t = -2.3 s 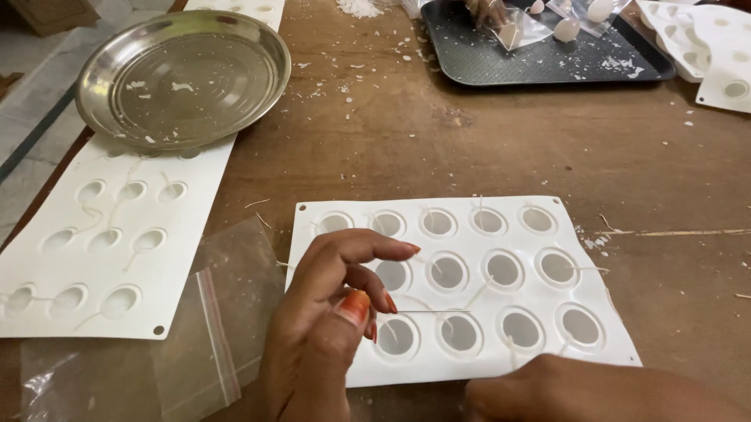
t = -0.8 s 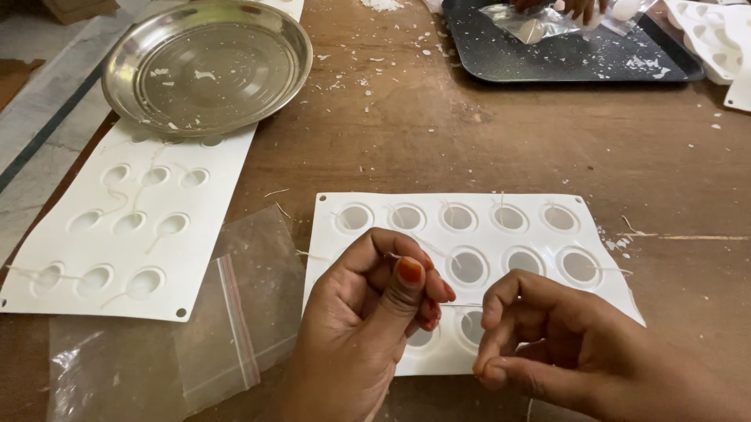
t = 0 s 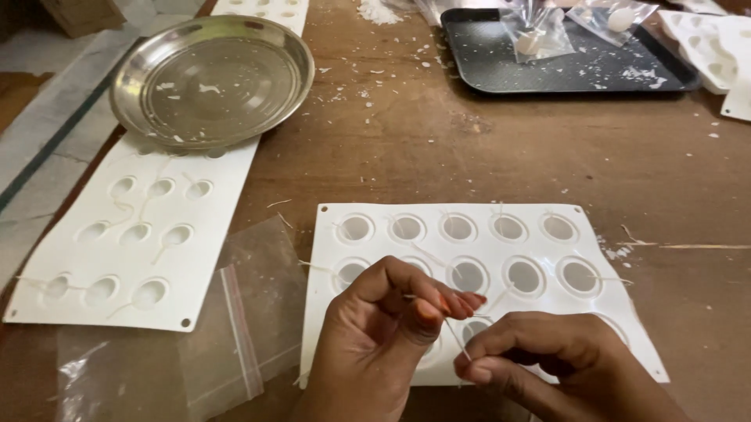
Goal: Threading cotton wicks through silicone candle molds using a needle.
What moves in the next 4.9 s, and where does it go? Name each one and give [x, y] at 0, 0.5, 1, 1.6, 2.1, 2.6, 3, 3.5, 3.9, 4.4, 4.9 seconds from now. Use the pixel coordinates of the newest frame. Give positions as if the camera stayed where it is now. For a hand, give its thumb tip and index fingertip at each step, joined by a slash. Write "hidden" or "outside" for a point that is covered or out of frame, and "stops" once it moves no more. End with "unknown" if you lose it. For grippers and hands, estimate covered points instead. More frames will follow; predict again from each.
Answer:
long metal needle: [454, 315] [454, 315] [454, 315] [454, 315] [480, 304] [494, 296] [526, 259] [502, 299] [509, 292] [509, 320] [505, 323]
cotton wick: [454, 334] [464, 324] hidden hidden [406, 329] [399, 330] [405, 334] [411, 338] [417, 340] [410, 341] [409, 341]
left hand: [442, 308]/[439, 314] [460, 312]/[459, 272] [500, 360]/[480, 308] [493, 360]/[491, 342] [455, 301]/[461, 305] [449, 294]/[457, 302] [441, 283]/[452, 301] [456, 309]/[464, 310] [462, 312]/[467, 319] [461, 320]/[462, 324] [461, 321]/[463, 328]
right hand: [482, 375]/[474, 370] [496, 421]/[487, 398] [513, 383]/[505, 364] [500, 348]/[524, 350] [505, 322]/[496, 301] [511, 315]/[507, 295] [569, 278]/[545, 273] [528, 347]/[511, 271] [550, 316]/[535, 308] [537, 350]/[536, 333] [535, 352]/[535, 334]

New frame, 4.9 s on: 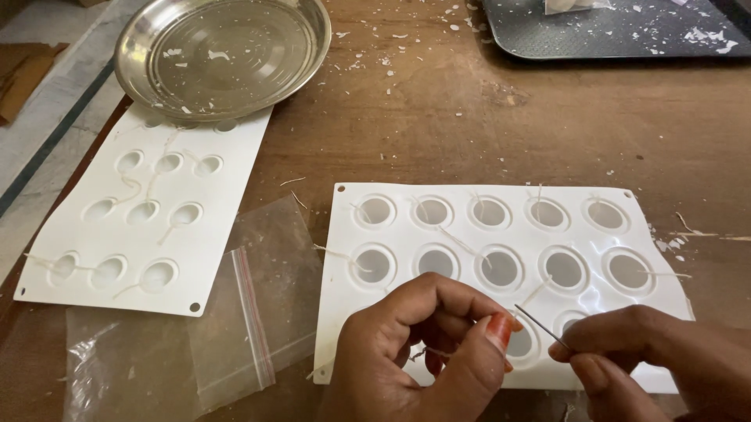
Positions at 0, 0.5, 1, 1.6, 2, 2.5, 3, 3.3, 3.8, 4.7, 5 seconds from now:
long metal needle: [549, 333] [548, 334] [547, 337] [542, 341] [541, 342] [535, 345] [529, 342] [530, 349] [526, 356] [536, 344] [535, 349]
cotton wick: [437, 352] [435, 353] [436, 353] [435, 354] [434, 354] [433, 357] [433, 361] [485, 335] [451, 335] [468, 326] [467, 330]
left hand: [499, 333]/[499, 338] [499, 331]/[498, 337] [497, 331]/[499, 337] [498, 332]/[497, 337] [497, 329]/[498, 335] [493, 328]/[495, 331] [496, 326]/[501, 329] [459, 305]/[502, 321] [503, 344]/[495, 340] [492, 328]/[499, 312] [506, 332]/[496, 318]
right hand: [573, 358]/[574, 338] [570, 352]/[572, 337] [572, 356]/[573, 340] [569, 360]/[566, 339] [565, 369]/[561, 347] [557, 382]/[549, 351] [541, 376]/[542, 351] [544, 378]/[541, 358] [544, 376]/[542, 351] [574, 362]/[562, 345] [564, 362]/[557, 351]

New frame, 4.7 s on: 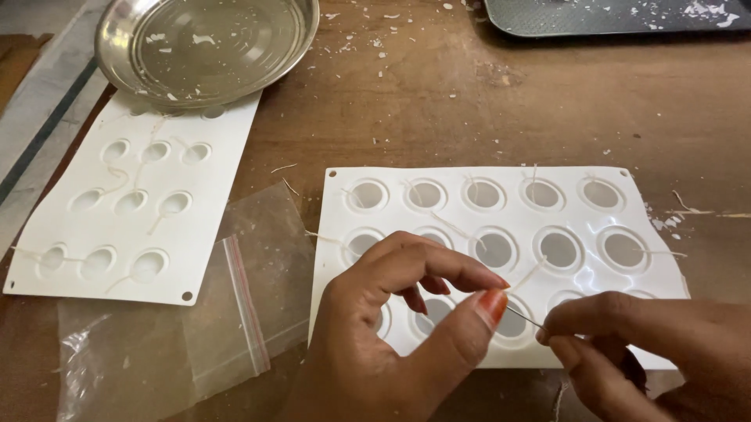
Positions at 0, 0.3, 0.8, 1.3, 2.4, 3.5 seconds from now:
white silicone candle mold: [494, 261] [494, 261] [494, 261] [494, 261] [494, 261] [551, 248]
long metal needle: [530, 321] [529, 325] [525, 323] [518, 328] [542, 300] hidden
cotton wick: [460, 302] [460, 307] [461, 334] [454, 345] [480, 305] hidden
left hand: [484, 304]/[492, 288] [499, 309]/[489, 295] [495, 304]/[488, 298] [495, 299]/[492, 298] [489, 311]/[502, 278] [433, 260]/[407, 301]
right hand: [570, 340]/[558, 324] [560, 340]/[553, 330] [564, 349]/[554, 330] [557, 353]/[550, 333] [599, 326]/[596, 309] outside

